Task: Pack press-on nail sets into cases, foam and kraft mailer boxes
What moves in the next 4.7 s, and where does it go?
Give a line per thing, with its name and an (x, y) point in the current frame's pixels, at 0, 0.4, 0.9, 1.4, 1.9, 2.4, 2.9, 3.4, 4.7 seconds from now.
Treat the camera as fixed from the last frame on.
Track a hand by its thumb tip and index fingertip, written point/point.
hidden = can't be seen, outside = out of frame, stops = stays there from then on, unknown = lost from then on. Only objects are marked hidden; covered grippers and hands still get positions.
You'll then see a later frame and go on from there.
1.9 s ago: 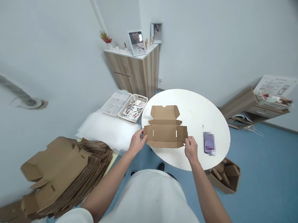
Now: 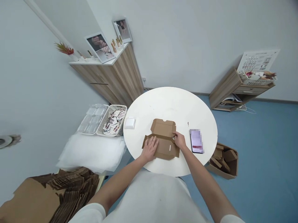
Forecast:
kraft mailer box: (162, 141) (163, 142) (161, 144) (159, 145) (159, 145) (159, 145) (158, 145) (158, 145) (161, 146)
left hand: (156, 158)/(158, 141) (156, 156)/(159, 138) (156, 159)/(158, 143) (143, 155)/(143, 146) (146, 152)/(147, 149) (147, 151)/(147, 151) (145, 152)/(146, 151) (150, 163)/(149, 142) (154, 164)/(153, 143)
right hand: (177, 137)/(172, 134) (175, 144)/(171, 137) (165, 163)/(163, 143) (164, 162)/(163, 143) (163, 161)/(162, 144) (162, 164)/(161, 144) (160, 166)/(160, 145) (162, 165)/(160, 145) (175, 157)/(178, 150)

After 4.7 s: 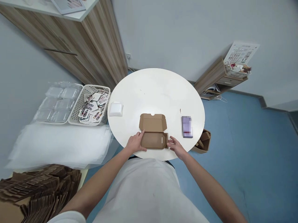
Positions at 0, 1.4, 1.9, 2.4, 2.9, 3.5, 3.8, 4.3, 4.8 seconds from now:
kraft mailer box: (153, 133) (157, 131) (161, 124) (162, 123) (163, 121) stops
white foam-wrapped nail case: (116, 109) (116, 109) (116, 109) (116, 109) (116, 109) (116, 110) (122, 118) (133, 123) (161, 127)
left hand: (147, 151)/(145, 130) (151, 148)/(144, 130) (154, 143)/(149, 130) (156, 141)/(148, 129) (119, 121)/(114, 117) (116, 117)/(114, 113) (119, 122)/(117, 119) (129, 126)/(128, 122) (157, 131)/(155, 124)
right hand: (168, 143)/(170, 136) (165, 146)/(168, 137) (169, 139)/(170, 132) (170, 138)/(174, 131) (140, 127)/(141, 124) (117, 116)/(121, 112) (126, 123)/(129, 121) (137, 127)/(139, 127) (165, 135)/(166, 129)

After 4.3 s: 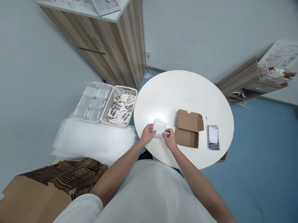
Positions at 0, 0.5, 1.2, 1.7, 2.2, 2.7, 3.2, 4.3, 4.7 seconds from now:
kraft mailer box: (188, 129) (188, 129) (188, 129) (188, 129) (189, 128) (187, 129) (190, 131) (189, 147) (188, 146)
white foam-wrapped nail case: (159, 128) (188, 136) (187, 137) (187, 137) (187, 138) (187, 138) (187, 138) hidden hidden
left hand: (156, 131)/(154, 126) (183, 139)/(182, 131) (183, 143)/(182, 135) (184, 147)/(183, 139) (183, 142)/(180, 132) (175, 118)/(174, 121) (174, 121)/(178, 122) (180, 147)/(175, 137) (179, 150)/(174, 140)
right hand: (164, 133)/(165, 132) (192, 145)/(192, 138) (190, 149)/(188, 140) (188, 150)/(189, 139) (193, 144)/(197, 133) (210, 125)/(201, 124) (214, 129)/(200, 126) (203, 159)/(198, 150) (200, 160)/(197, 149)

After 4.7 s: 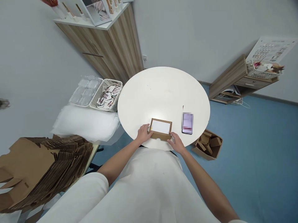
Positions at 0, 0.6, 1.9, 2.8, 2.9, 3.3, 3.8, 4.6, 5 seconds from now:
kraft mailer box: (160, 129) (161, 128) (160, 128) (162, 131) (164, 134) (165, 140) (175, 145) (215, 142) (215, 142)
left hand: (152, 132)/(149, 124) (149, 135)/(149, 122) (143, 121)/(144, 119) (144, 132)/(145, 126) (146, 133)/(146, 127) (148, 135)/(148, 128) (174, 142)/(172, 132) unknown
right hand: (169, 140)/(170, 132) (166, 138)/(169, 129) (163, 130)/(164, 128) (162, 136)/(164, 133) (161, 138)/(165, 134) (159, 142)/(165, 136) (187, 149)/(192, 146) (245, 168)/(254, 169) (217, 151)/(220, 145)

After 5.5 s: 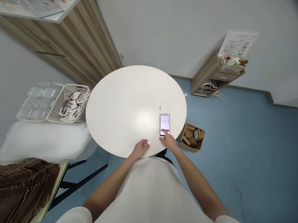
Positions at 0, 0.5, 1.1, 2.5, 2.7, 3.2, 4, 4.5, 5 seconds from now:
card of dark press-on nails: hidden hidden hidden hidden hidden (63, 107) (51, 127) (74, 144) (108, 141)
left hand: (149, 145)/(148, 142) (136, 145)/(136, 142) (105, 152)/(104, 148) (43, 132)/(48, 127) (49, 119)/(54, 117) (62, 109)/(64, 108) (45, 122)/(53, 120) (69, 144)/(72, 144) (105, 138)/(109, 136)
right hand: (161, 138)/(163, 130) (158, 133)/(161, 126) (126, 139)/(125, 131) (63, 121)/(67, 117) (58, 112)/(63, 109) (61, 108)/(64, 105) (46, 125)/(52, 125) (75, 141)/(86, 134) (112, 140)/(116, 133)

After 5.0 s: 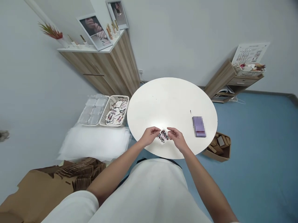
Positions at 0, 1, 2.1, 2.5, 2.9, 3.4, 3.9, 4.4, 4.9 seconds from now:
card of dark press-on nails: (163, 136) (157, 128) (139, 124) (137, 123) (137, 124) (137, 123) (135, 118) stops
left hand: (161, 133)/(161, 132) (154, 132)/(152, 132) (135, 129)/(137, 121) (133, 127)/(134, 120) (134, 128)/(134, 121) (133, 132)/(135, 126) (134, 129)/(134, 122) stops
right hand: (169, 133)/(167, 129) (160, 132)/(160, 132) (142, 128)/(145, 121) (141, 127)/(142, 119) (140, 127)/(141, 120) (140, 131)/(139, 125) (137, 128)/(136, 122) stops

